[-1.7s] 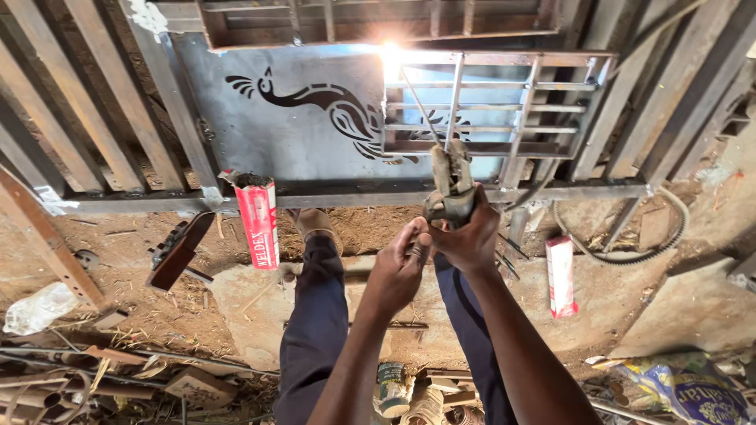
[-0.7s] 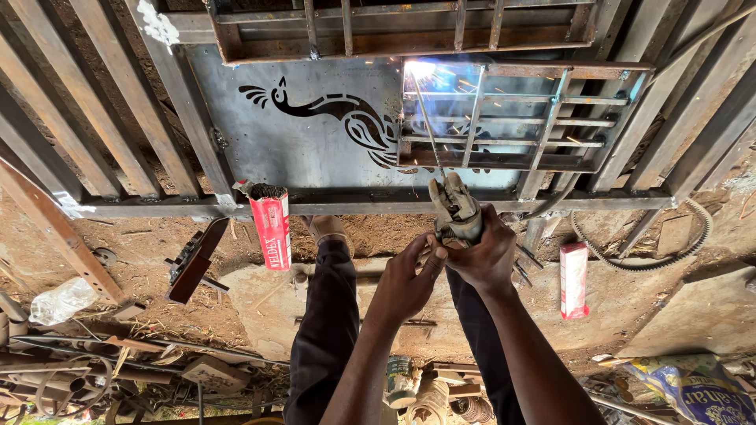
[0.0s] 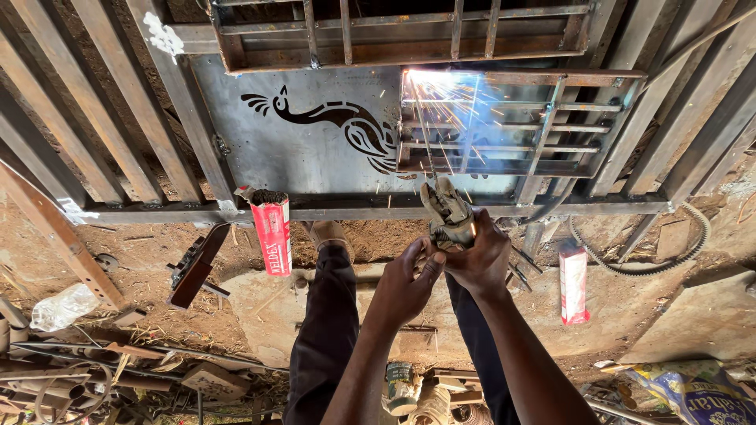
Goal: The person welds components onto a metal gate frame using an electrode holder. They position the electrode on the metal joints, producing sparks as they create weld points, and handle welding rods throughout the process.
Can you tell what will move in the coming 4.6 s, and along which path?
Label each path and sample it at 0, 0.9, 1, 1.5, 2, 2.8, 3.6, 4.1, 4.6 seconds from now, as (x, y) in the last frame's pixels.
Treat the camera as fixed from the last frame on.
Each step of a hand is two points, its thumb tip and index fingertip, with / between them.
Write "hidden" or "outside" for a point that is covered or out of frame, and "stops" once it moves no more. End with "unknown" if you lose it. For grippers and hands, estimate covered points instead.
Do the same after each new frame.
electrode holder: (451, 217) (458, 214) (459, 214) (481, 206) (488, 206) (492, 205) (494, 204) (486, 223) (442, 227)
welding rod: (424, 132) (432, 131) (432, 131) (450, 124) (454, 122) (460, 123) (462, 125) (448, 128) (453, 111)
left hand: (444, 255)/(429, 243) (444, 257)/(430, 238) (445, 258)/(431, 238) (448, 261)/(436, 233) (451, 263)/(440, 233) (451, 264)/(441, 235) (450, 263)/(440, 234) (446, 266)/(439, 242) (428, 258)/(428, 246)
right hand: (430, 254)/(460, 222) (428, 248)/(460, 223) (429, 244)/(461, 220) (441, 232)/(462, 214) (445, 232)/(469, 212) (452, 230)/(476, 210) (452, 230)/(477, 210) (438, 249)/(465, 227) (438, 260)/(463, 221)

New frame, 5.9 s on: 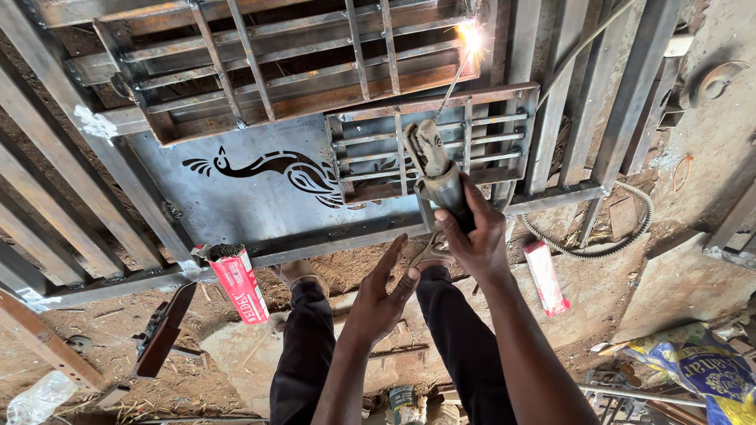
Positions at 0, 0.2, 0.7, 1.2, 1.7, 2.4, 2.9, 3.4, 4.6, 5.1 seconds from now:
electrode holder: (442, 183) (444, 181) (445, 177) (452, 170) (455, 168) (457, 157) stops
welding rod: (451, 86) (452, 87) (453, 86) (458, 82) (462, 79) (466, 57) (461, 63) (465, 64) (464, 67) (459, 51)
left hand: (418, 271)/(403, 235) (417, 271)/(403, 235) (416, 273)/(401, 236) (413, 272)/(400, 236) (412, 272)/(400, 236) (403, 268)/(392, 234) stops
right hand: (438, 208)/(456, 171) (441, 208)/(459, 170) (443, 204)/(458, 168) (449, 200)/(463, 165) (452, 199)/(469, 163) (453, 185)/(469, 145) (454, 185)/(472, 148) (455, 186)/(470, 148) (454, 190)/(469, 153) (459, 185)/(475, 149)

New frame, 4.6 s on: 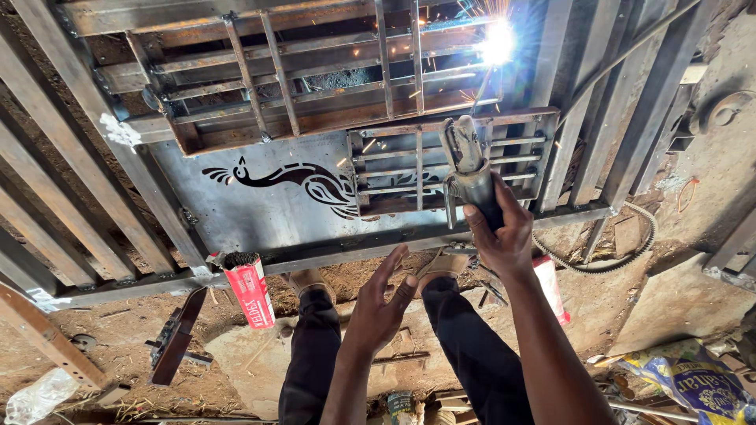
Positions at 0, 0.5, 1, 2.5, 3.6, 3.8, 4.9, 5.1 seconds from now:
electrode holder: (471, 176) (473, 174) (467, 144) (484, 127) (487, 119) (488, 118) (443, 273) (447, 275)
welding rod: (482, 89) (478, 73) (475, 57) (485, 47) (494, 37) (495, 37) (436, 188) (427, 190)
left hand: (416, 279)/(404, 245) (416, 278)/(404, 245) (417, 279)/(405, 249) (417, 279)/(404, 251) (417, 280)/(404, 252) (417, 282)/(405, 253) (424, 296)/(417, 274) (423, 300)/(413, 278)
right hand: (467, 205)/(483, 170) (472, 200)/(489, 167) (464, 171)/(473, 155) (475, 159)/(488, 130) (478, 154)/(491, 127) (479, 153)/(488, 128) (432, 298)/(437, 283) (436, 300)/(440, 282)

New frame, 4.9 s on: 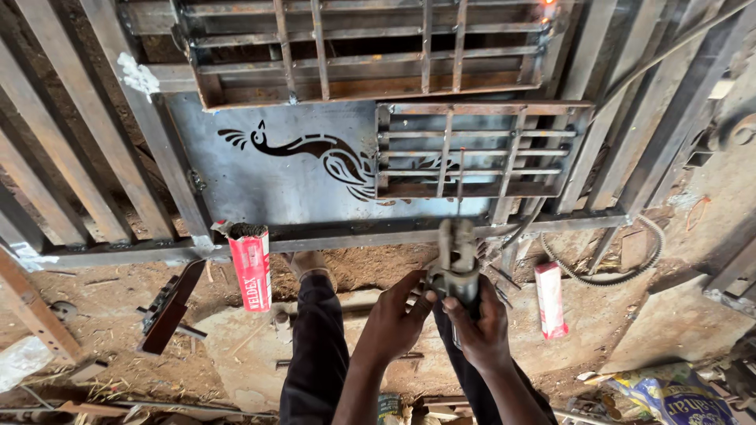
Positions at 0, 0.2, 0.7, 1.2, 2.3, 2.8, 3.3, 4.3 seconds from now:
electrode holder: (458, 272) (463, 274) (461, 266) (463, 269) (473, 272) (463, 267) (470, 268) (498, 245)
welding rod: (459, 185) (451, 186) (431, 185) (431, 195) (485, 191) (464, 189) (441, 197) (449, 170)
left hand: (438, 293)/(431, 271) (437, 297)/(428, 274) (434, 298)/(423, 274) (441, 298)/(433, 277) (445, 302)/(435, 277) (438, 299)/(428, 285) (446, 314)/(435, 303) (430, 306)/(417, 270)
right hand: (446, 296)/(451, 282) (450, 298)/(454, 281) (440, 294)/(444, 267) (445, 296)/(451, 268) (458, 292)/(474, 274) (449, 290)/(463, 279) (452, 299)/(460, 274) (498, 256)/(487, 235)

